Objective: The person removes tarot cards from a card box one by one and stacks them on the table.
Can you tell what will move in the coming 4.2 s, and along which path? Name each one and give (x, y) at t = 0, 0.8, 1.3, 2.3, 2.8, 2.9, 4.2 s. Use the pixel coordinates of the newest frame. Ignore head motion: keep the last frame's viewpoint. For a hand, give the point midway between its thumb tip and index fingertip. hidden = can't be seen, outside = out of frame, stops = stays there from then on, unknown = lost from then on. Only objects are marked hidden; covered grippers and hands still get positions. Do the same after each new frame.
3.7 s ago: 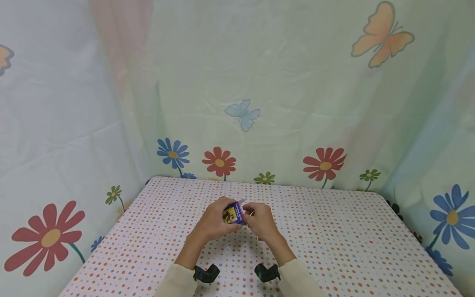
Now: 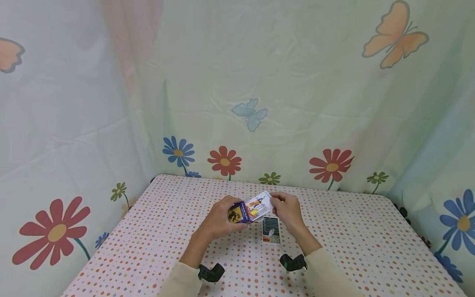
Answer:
tarot card with yellow and blue figure: (258, 205) (258, 209) (257, 209) (260, 209) (261, 211) (261, 211) (271, 224)
right hand: (281, 196) (271, 191) (270, 192) (277, 201) (280, 206) (280, 205) (290, 212)

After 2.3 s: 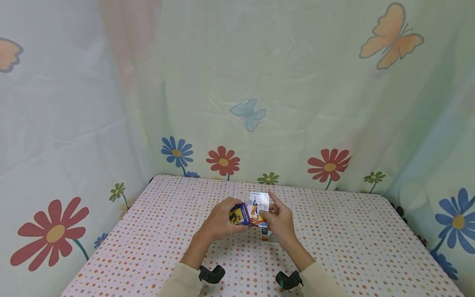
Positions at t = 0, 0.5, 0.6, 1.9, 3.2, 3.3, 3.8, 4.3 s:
tarot card with yellow and blue figure: (258, 209) (260, 211) (260, 211) (269, 224) (271, 230) stops
right hand: (275, 201) (278, 205) (278, 205) (288, 211) (287, 220) stops

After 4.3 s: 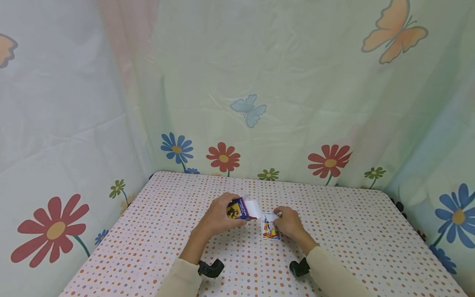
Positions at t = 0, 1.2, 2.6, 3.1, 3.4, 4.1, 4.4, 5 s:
right hand: (285, 217) (274, 207) (258, 210) (259, 210) (258, 210) (259, 210) (261, 211) (264, 210)

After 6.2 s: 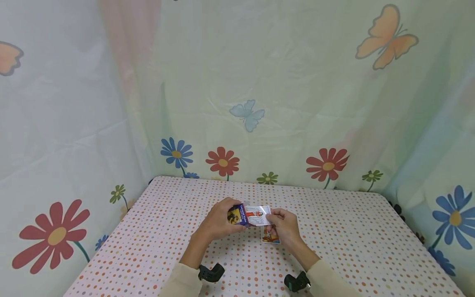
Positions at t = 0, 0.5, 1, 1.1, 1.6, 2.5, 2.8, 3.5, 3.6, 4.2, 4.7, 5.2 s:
tarot card with red-robed figure: (258, 215) (260, 214) (259, 217) (259, 216) (257, 213) (258, 214) (263, 215) (268, 222) (268, 223) (269, 229) stops
right hand: (278, 215) (281, 208) (278, 204) (277, 203) (273, 205) (274, 211) (279, 213) (284, 216) stops

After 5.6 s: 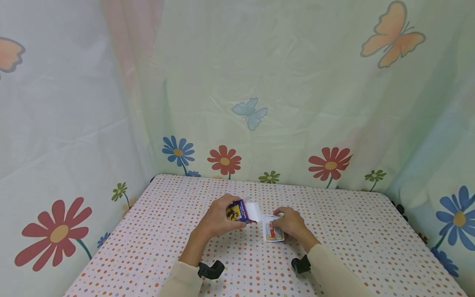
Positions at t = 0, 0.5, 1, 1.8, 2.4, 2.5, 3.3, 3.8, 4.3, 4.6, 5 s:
right hand: (285, 220) (284, 220) (284, 220) (285, 219) (288, 213) (288, 212) (272, 208) (262, 212) stops

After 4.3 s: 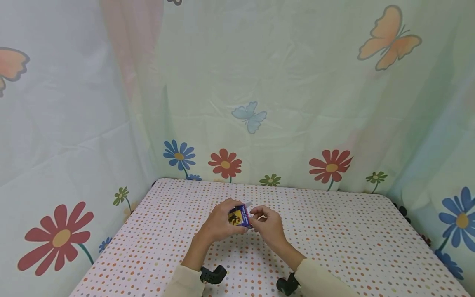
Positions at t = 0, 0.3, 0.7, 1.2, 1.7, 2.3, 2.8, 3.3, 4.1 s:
tarot card with red heart: hidden hidden (249, 214) (252, 216) (253, 216) (256, 214) (259, 214) stops
right hand: (260, 216) (260, 217) (261, 218) (263, 217) (268, 215) (273, 211) (279, 208) (281, 205) (281, 204)

